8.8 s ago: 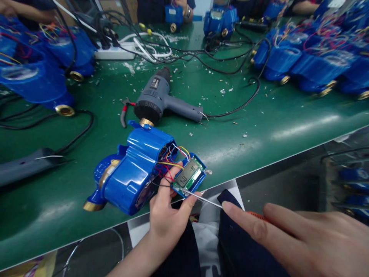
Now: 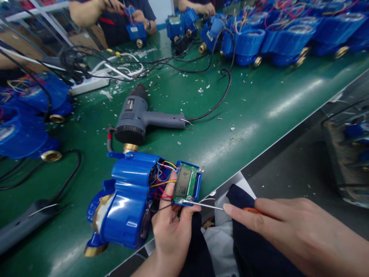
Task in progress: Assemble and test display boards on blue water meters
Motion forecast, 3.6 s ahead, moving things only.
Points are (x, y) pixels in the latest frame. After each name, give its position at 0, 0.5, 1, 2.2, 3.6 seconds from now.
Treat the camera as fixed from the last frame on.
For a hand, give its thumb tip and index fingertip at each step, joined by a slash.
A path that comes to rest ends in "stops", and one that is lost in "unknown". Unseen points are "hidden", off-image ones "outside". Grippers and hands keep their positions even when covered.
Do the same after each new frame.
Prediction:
orange-handled screwdriver: (246, 213) (245, 219) (238, 214) (236, 214) (232, 215)
left hand: (193, 200)/(166, 173) (193, 200)/(173, 175) (190, 200)/(165, 176) (196, 200)/(171, 178) (189, 197)/(177, 176)
right hand: (264, 216)/(226, 207) (266, 225)/(226, 218) (241, 218)/(213, 214) (248, 216)/(215, 210) (244, 214)/(217, 214)

